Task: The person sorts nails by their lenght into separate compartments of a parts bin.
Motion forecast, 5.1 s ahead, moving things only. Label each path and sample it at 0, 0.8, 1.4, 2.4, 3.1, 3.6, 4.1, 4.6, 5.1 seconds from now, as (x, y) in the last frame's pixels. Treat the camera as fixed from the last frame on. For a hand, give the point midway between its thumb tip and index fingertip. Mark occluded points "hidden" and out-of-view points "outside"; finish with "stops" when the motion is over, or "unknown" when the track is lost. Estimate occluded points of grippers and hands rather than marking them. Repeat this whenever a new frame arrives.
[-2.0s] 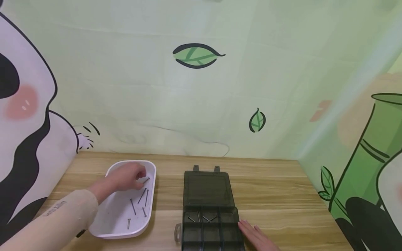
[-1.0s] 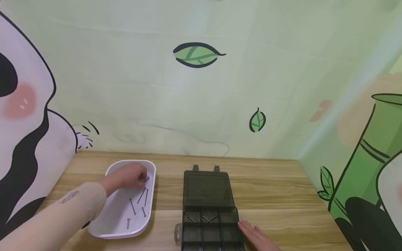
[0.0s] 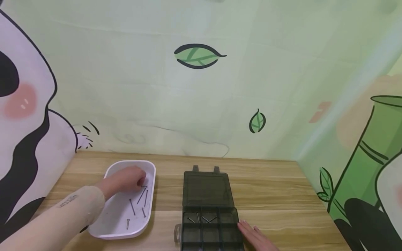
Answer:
short silver nail: (143, 186) (153, 186) hidden hidden (193, 214) stops
left hand: (144, 182) (156, 182) (180, 195) (187, 201) (161, 184) (146, 185) (136, 194) (134, 199) (134, 202)

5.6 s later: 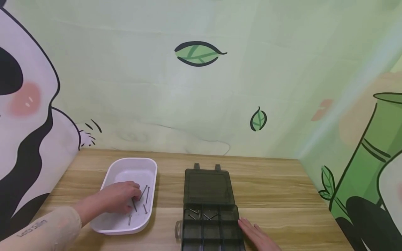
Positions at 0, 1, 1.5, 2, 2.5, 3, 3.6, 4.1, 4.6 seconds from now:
long silver nail: (134, 204) (133, 198) (149, 190) (177, 194) (204, 202) (211, 206) (215, 208) (212, 214) (209, 213)
left hand: (136, 199) (132, 192) (147, 186) (172, 188) (193, 194) (203, 197) (206, 200) (207, 202) (202, 197)

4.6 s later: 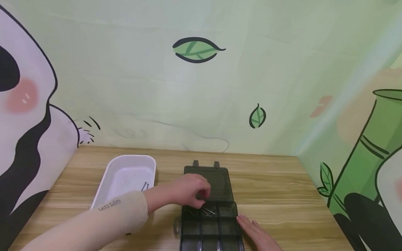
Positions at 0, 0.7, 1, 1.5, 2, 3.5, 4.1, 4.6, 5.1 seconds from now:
short silver nail: (128, 217) (128, 217) (128, 217) (128, 217) (128, 217) (131, 200) (164, 193) hidden hidden
left hand: (201, 194) (159, 178) (145, 185) (134, 201) (131, 208) (136, 195) (165, 188) (184, 197) (188, 201)

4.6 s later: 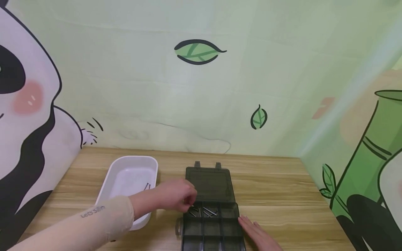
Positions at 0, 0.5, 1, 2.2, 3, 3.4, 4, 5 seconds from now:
left hand: (186, 198) (189, 201) (184, 196) (151, 179) (146, 185) (146, 186) (141, 185) (139, 183)

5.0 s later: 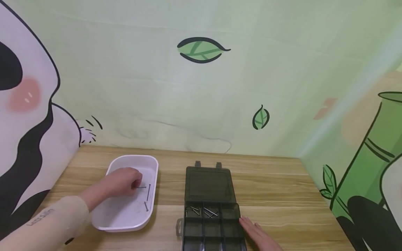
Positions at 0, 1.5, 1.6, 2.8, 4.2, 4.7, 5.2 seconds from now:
long silver nail: (141, 187) hidden hidden (214, 213) (211, 213) stops
left hand: (139, 183) (185, 183) (188, 185) (205, 200) (160, 174) (148, 177) (148, 184)

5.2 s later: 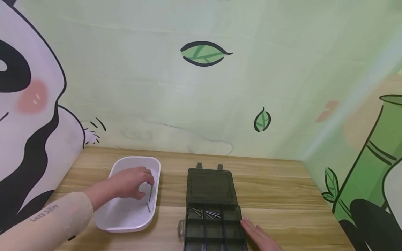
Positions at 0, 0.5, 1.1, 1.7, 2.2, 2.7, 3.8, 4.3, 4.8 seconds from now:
long silver nail: (151, 194) (151, 194) (146, 195) (142, 198) (141, 195) (153, 183) (211, 201) (217, 204) (218, 206)
left hand: (151, 185) (152, 190) (147, 189) (142, 189) (140, 189) (149, 179) (200, 195) (206, 199) (207, 200)

